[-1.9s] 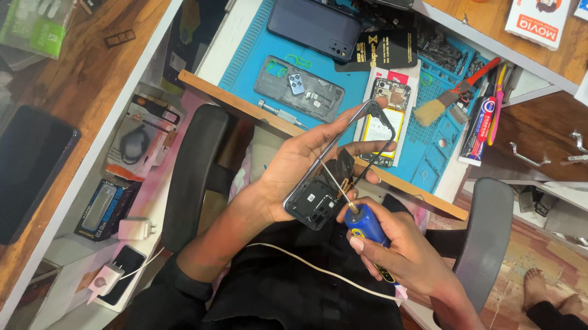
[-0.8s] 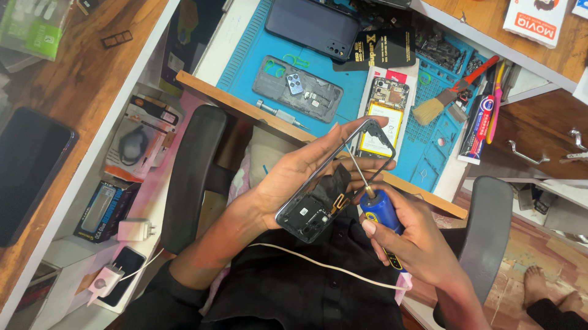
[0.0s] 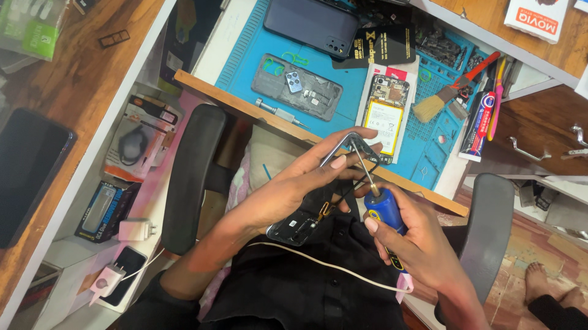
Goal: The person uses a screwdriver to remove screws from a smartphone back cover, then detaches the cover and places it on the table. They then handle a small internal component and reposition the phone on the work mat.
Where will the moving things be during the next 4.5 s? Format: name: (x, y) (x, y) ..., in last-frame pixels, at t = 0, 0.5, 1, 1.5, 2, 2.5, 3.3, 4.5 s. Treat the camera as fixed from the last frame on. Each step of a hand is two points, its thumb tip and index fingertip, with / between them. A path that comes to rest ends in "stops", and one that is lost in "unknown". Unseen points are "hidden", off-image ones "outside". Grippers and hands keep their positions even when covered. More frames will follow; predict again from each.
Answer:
black phone mid-frame: (322, 192) (322, 197) (325, 199) (317, 193) (312, 203) (314, 203) stops
left hand: (343, 158)/(370, 133) (345, 152)/(370, 135) (339, 151)/(366, 142) (328, 146)/(352, 133) (344, 164)/(368, 157) (344, 164)/(365, 161) (346, 168)/(361, 158) (344, 167)/(357, 153)
right hand: (366, 220)/(359, 198) (364, 219)/(361, 191) (365, 228)/(360, 204) (369, 229)/(364, 212) (360, 232)/(351, 206) (357, 229)/(354, 210) (359, 231)/(354, 213) (361, 227)/(362, 204)

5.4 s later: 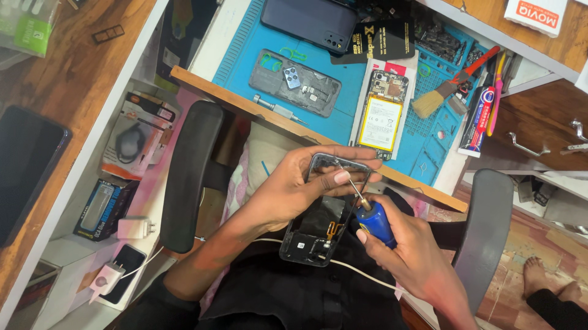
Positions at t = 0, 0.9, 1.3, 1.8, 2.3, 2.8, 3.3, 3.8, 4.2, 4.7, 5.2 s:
black phone mid-frame: (324, 210) (324, 201) (325, 205) (329, 205) (326, 201) (322, 199) (320, 205) stops
blue corded electric screwdriver tool: (379, 230) (378, 229) (376, 228) (378, 228) (378, 229) (385, 232) (389, 235) stops
left hand: (348, 173)/(367, 153) (343, 169)/(362, 144) (342, 164)/(364, 154) (344, 162)/(362, 152) (342, 158)/(356, 145) (343, 165)/(357, 142) (347, 167)/(364, 151) (340, 165)/(358, 152) (342, 163)/(355, 152) (344, 172)/(362, 150) (346, 168)/(362, 151)
right hand: (359, 234)/(360, 200) (357, 232)/(353, 204) (354, 233)/(355, 202) (355, 229)/(357, 199) (357, 231)/(356, 205) (364, 238)/(360, 210) (365, 238)/(357, 207) stops

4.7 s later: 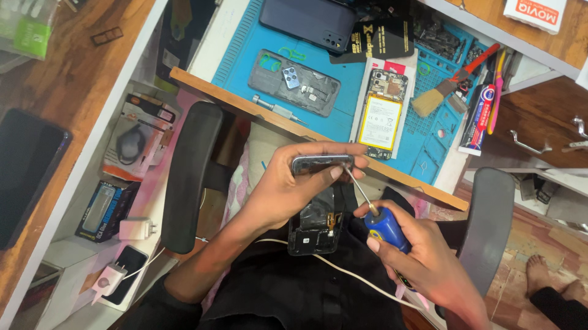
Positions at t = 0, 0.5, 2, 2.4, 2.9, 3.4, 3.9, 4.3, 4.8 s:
blue corded electric screwdriver tool: (390, 237) (388, 237) (383, 238) (387, 232) (378, 231) (378, 230) (382, 227) (378, 226) (377, 224)
left hand: (342, 172)/(360, 150) (344, 168)/(359, 152) (335, 162)/(347, 138) (335, 167)/(352, 137) (340, 163)/(353, 152) (345, 170)/(358, 158) (341, 172)/(355, 161) (342, 168)/(356, 156) (341, 177)/(354, 157)
right hand: (368, 238)/(355, 213) (367, 239)/(353, 211) (358, 236)/(351, 214) (365, 235)/(359, 202) (353, 231)/(351, 205) (354, 230)/(355, 203) (362, 233)/(362, 200) (356, 227)/(358, 200) (356, 229)/(358, 201)

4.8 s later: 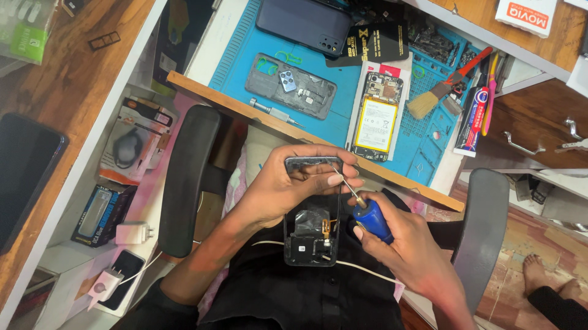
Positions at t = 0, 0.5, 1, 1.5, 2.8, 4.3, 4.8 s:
black phone mid-frame: (312, 212) (315, 206) (313, 193) (354, 191) (340, 168) (335, 171) (332, 173)
blue corded electric screwdriver tool: (375, 225) (370, 228) (382, 224) (443, 202) (338, 246) (352, 238) (354, 235)
left hand: (339, 179)/(352, 159) (337, 170)/(349, 151) (326, 156)/(336, 132) (270, 108)/(337, 134) (340, 138)/(380, 116) (318, 116)/(376, 122) (318, 118)/(373, 125)
right hand: (354, 231)/(357, 203) (349, 228)/(347, 202) (353, 231)/(360, 202) (410, 200)/(434, 164) (320, 254)/(313, 228) (332, 236)/(325, 218) (335, 233)/(329, 216)

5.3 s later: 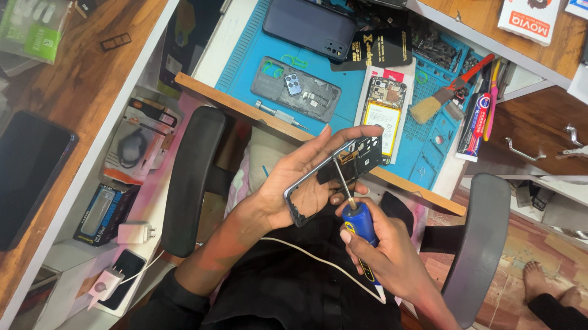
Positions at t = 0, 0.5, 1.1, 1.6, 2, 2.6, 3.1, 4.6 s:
black phone mid-frame: (333, 179) (332, 180) (327, 179) (324, 181) (321, 181) (315, 176) (276, 93) (297, 90)
blue corded electric screwdriver tool: (361, 235) (365, 233) (369, 232) (378, 228) (386, 226) (400, 223) (378, 221) (334, 234)
left hand: (322, 127)/(373, 132) (324, 131)/(370, 134) (323, 180)/(369, 142) (309, 183)/(363, 152) (304, 187)/(360, 150) (295, 180)/(347, 140) (270, 91)/(272, 50) (342, 171)/(354, 173)
right hand: (343, 233)/(338, 216) (348, 230)/(343, 212) (351, 230)/(347, 213) (356, 224)/(354, 209) (367, 219)/(363, 205) (382, 209)/(379, 191) (385, 187)/(361, 181) (344, 199)/(327, 191)

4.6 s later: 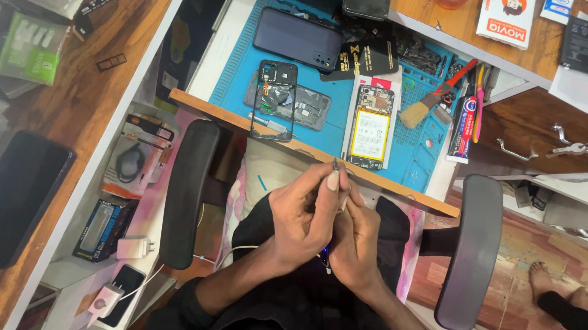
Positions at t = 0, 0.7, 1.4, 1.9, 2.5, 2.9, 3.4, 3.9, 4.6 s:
blue corded electric screwdriver tool: (329, 240) hidden hidden (371, 255) (363, 225) (365, 226) (368, 225) (367, 224) (349, 163)
left hand: (333, 178)/(345, 180) (347, 181)/(357, 181) (357, 186)/(371, 184) (356, 179)/(371, 189) (235, 161)/(252, 152) (297, 159)/(310, 143) (259, 158)/(260, 166) (226, 152)/(226, 137) (325, 212)/(316, 144)
right hand: (338, 206)/(321, 199) (350, 209)/(329, 215) (353, 207)/(344, 208) (362, 203)/(348, 214) (367, 181)/(359, 204) (372, 175)/(363, 195) (380, 174)/(366, 195) (376, 173)/(361, 193) (369, 154)/(393, 100)

